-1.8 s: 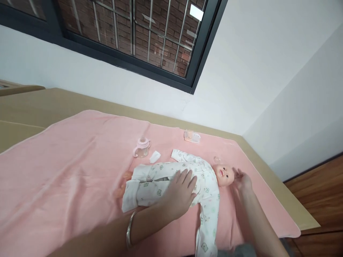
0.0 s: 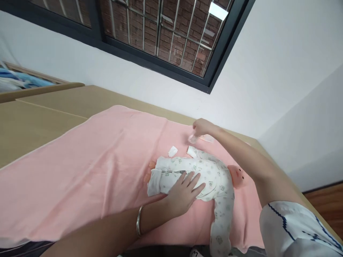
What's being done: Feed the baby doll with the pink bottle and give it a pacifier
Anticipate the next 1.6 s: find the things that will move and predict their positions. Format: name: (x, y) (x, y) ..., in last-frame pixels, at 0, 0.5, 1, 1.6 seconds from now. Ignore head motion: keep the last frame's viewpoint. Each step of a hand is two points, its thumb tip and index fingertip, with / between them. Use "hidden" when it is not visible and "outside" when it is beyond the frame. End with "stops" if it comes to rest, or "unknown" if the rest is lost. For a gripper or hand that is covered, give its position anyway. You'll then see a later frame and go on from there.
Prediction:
pink baby bottle with handles: (193, 136) (219, 151) stops
right hand: (196, 138)/(195, 133) (224, 151)/(221, 147) (231, 153)/(233, 150) (245, 165)/(239, 165)

